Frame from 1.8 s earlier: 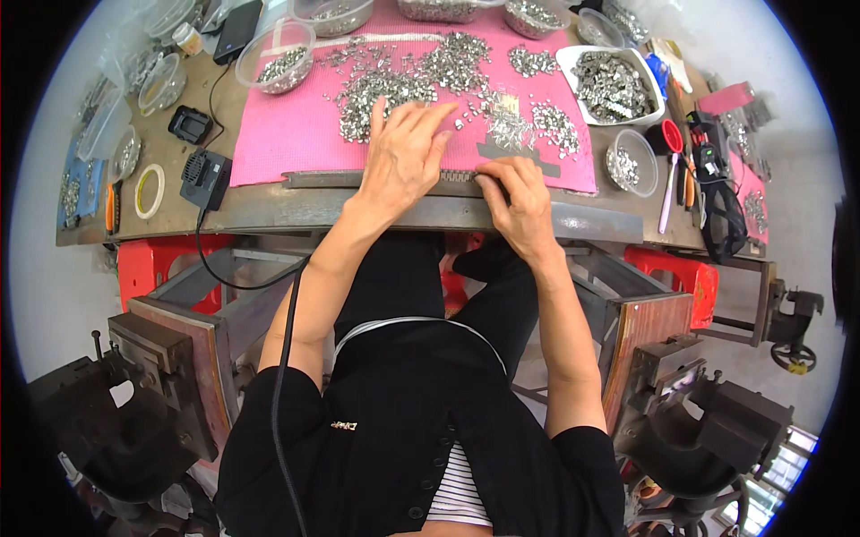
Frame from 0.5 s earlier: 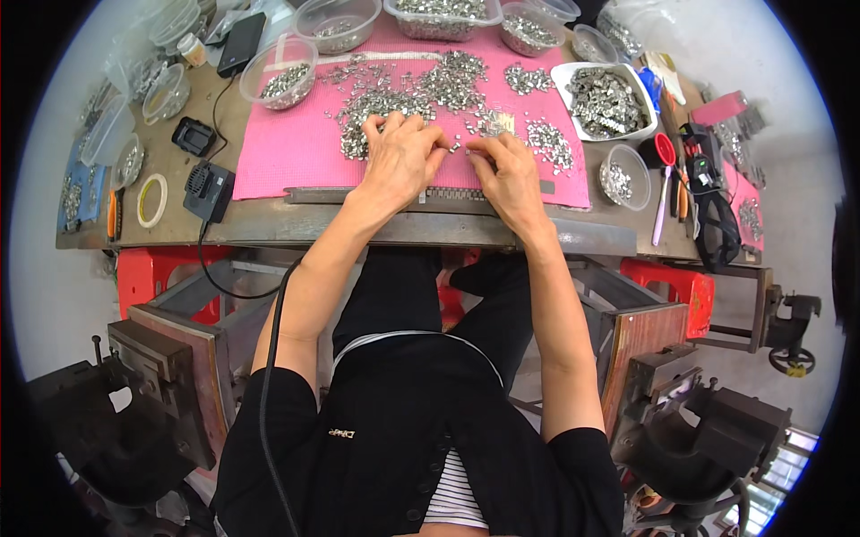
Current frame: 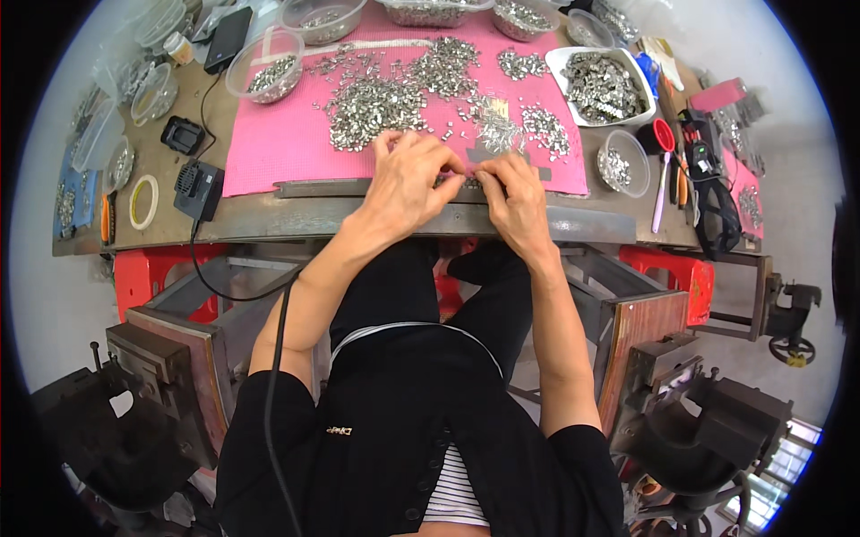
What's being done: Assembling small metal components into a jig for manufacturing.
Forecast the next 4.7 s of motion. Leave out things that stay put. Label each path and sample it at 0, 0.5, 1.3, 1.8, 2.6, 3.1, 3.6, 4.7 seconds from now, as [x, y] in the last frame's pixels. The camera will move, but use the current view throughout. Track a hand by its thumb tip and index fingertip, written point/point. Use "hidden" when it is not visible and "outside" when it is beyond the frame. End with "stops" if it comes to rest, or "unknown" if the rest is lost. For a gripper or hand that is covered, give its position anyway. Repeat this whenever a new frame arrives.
black cup with red interior: [656, 136] [656, 136] [657, 143] [718, 260] hidden hidden [790, 381] [791, 353]
left hand: [456, 177]/[452, 168] [460, 188]/[460, 176] [445, 185]/[451, 164] stops
right hand: [479, 175]/[479, 170] [558, 173]/[558, 164] [641, 138]/[682, 143] [668, 331]/[745, 195] unknown

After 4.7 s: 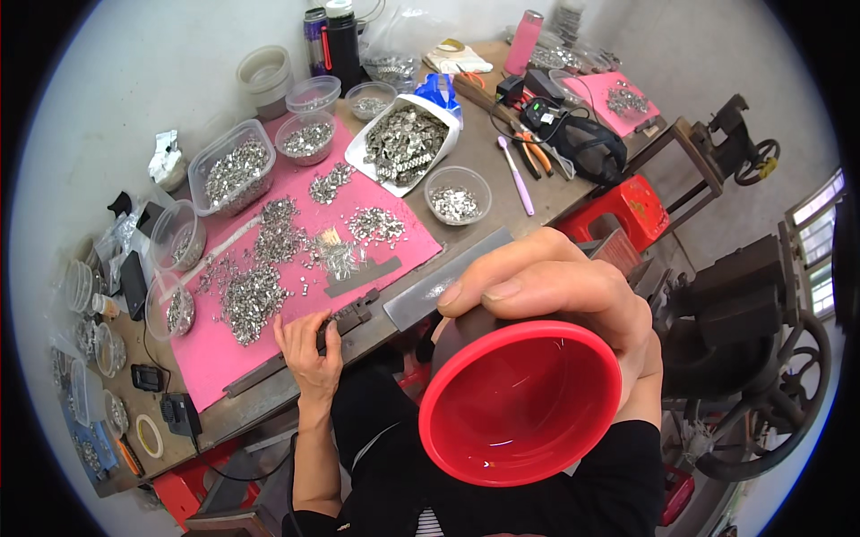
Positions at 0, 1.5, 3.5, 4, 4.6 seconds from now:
black cup with red interior: [519, 397] [522, 440] hidden hidden hidden
right hand: [541, 381]/[514, 303] [528, 458]/[523, 394] unknown

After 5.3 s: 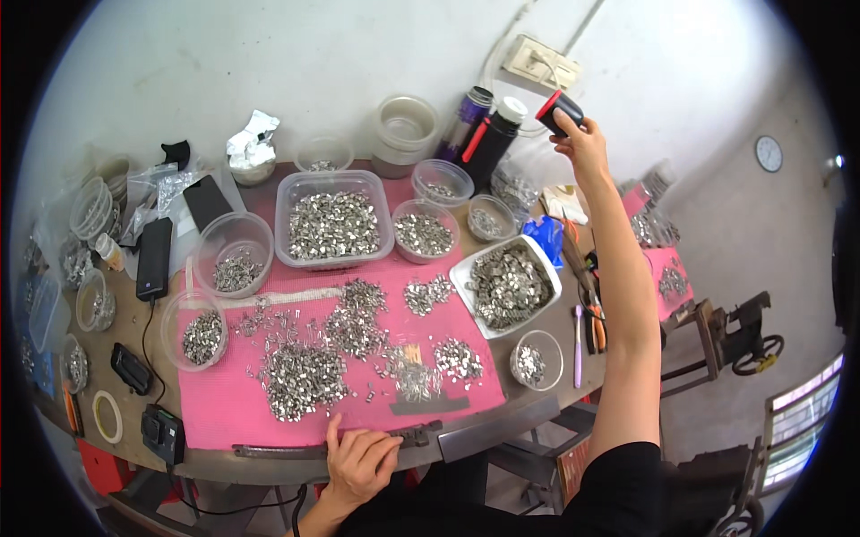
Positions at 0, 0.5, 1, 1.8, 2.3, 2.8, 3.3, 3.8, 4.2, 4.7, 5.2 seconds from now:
black cup with red interior: [559, 114] [524, 104] [517, 108] hidden hidden hidden hidden hidden hidden hidden hidden
left hand: [392, 445]/[394, 439] [394, 453]/[398, 446] [393, 454]/[398, 447] [389, 438]/[394, 431] [378, 426]/[379, 421] [363, 426]/[366, 422] [364, 429]/[367, 424] [341, 388]/[345, 377] [350, 379]/[351, 373] [352, 378]/[350, 371] [345, 424]/[345, 418]
right hand: [555, 110]/[564, 114] [514, 107]/[535, 86] [502, 99]/[523, 94] [496, 270]/[517, 210] [459, 416]/[456, 407] [459, 408]/[455, 399] [455, 391]/[452, 383] [396, 377]/[388, 369] [400, 377]/[394, 370] [380, 369]/[375, 361] [397, 388]/[400, 383]

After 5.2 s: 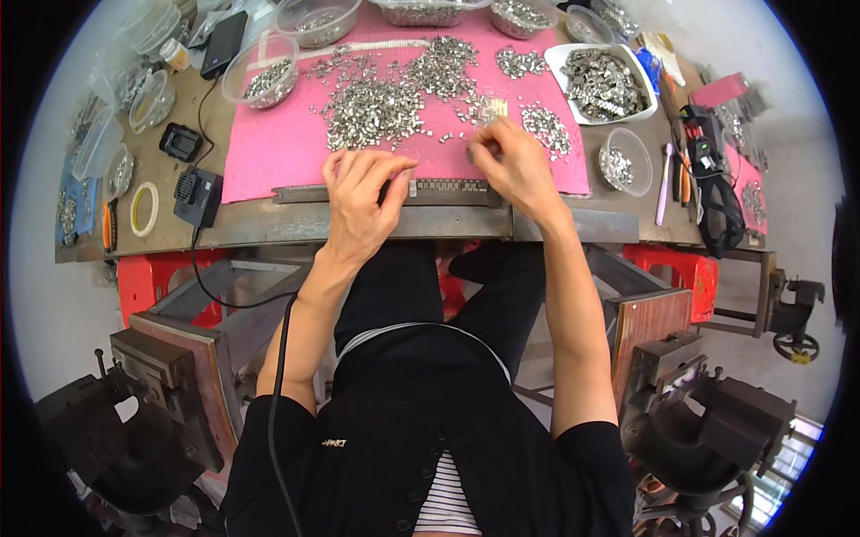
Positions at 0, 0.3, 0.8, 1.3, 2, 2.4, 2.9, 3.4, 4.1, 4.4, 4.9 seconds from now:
long slotted metal jig bar: [363, 192] [365, 193] [340, 193] [382, 193] [449, 196] [442, 194] [439, 194] [444, 197] [426, 195] stops
left hand: [409, 174]/[411, 165] [398, 181]/[394, 167] [323, 208]/[310, 183] [463, 219]/[466, 188] [453, 206]/[453, 174] [451, 206]/[446, 167] [450, 205]/[448, 165] [449, 209]/[451, 173] [399, 131]/[395, 126] [451, 83]/[451, 72] [452, 70]/[450, 67]
right hand: [476, 147]/[480, 144] [489, 185]/[492, 179] [482, 178]/[482, 170] [511, 168]/[512, 158] [487, 167]/[486, 160] [471, 140]/[473, 134] [471, 190]/[474, 183] [472, 204]/[470, 194] [472, 83]/[472, 77] [481, 78]/[481, 75] [470, 160]/[470, 150]

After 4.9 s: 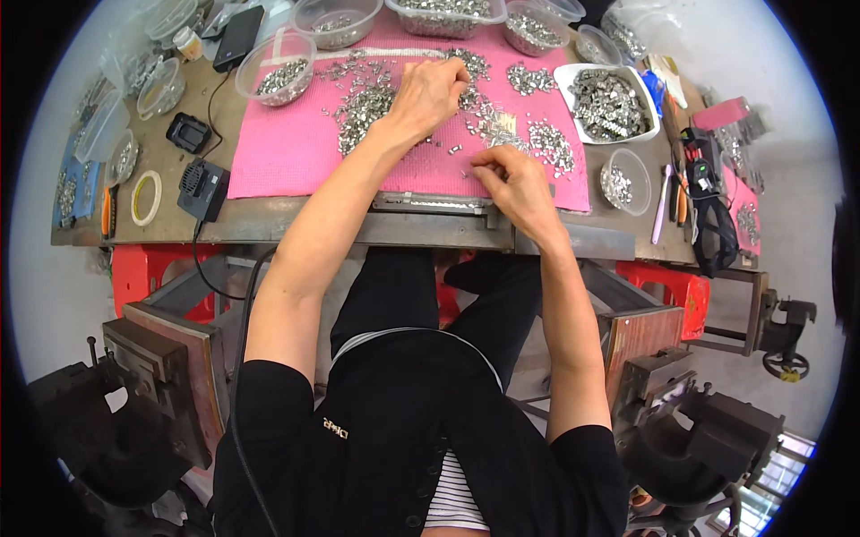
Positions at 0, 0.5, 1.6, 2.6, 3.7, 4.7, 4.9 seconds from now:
left hand: [463, 83]/[461, 80] [459, 125]/[457, 119] [458, 201]/[458, 194] [443, 215]/[453, 170] [483, 163]/[485, 155] [459, 199]/[460, 194] [457, 196]/[458, 192]
right hand: [476, 172]/[476, 163] [467, 179]/[469, 174] [485, 179]/[489, 172] [468, 207]/[472, 201] [508, 171]/[512, 164] [487, 208]/[493, 202] [487, 208]/[493, 203]

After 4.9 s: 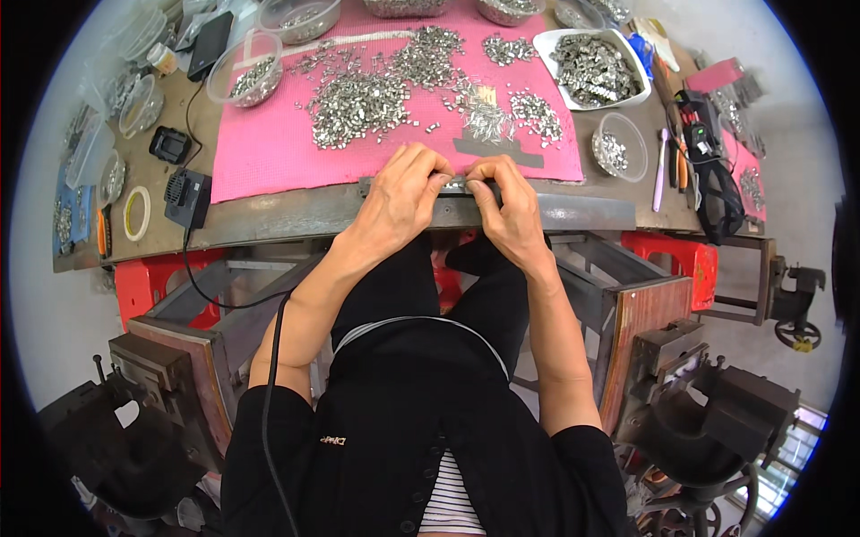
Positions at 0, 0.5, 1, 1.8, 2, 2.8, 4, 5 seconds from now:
left hand: [440, 175]/[441, 170] [445, 184]/[447, 177] [446, 189]/[449, 177] [439, 197]/[452, 171] [440, 196]/[456, 173] [440, 192]/[449, 155] [388, 166]/[392, 141] [327, 82]/[341, 47]
right hand: [473, 184]/[479, 178] [472, 184]/[477, 177] [472, 184]/[478, 177] [502, 166]/[499, 158] [524, 148]/[520, 138] [502, 153]/[504, 146] [470, 188]/[467, 179] [425, 141]/[429, 137]

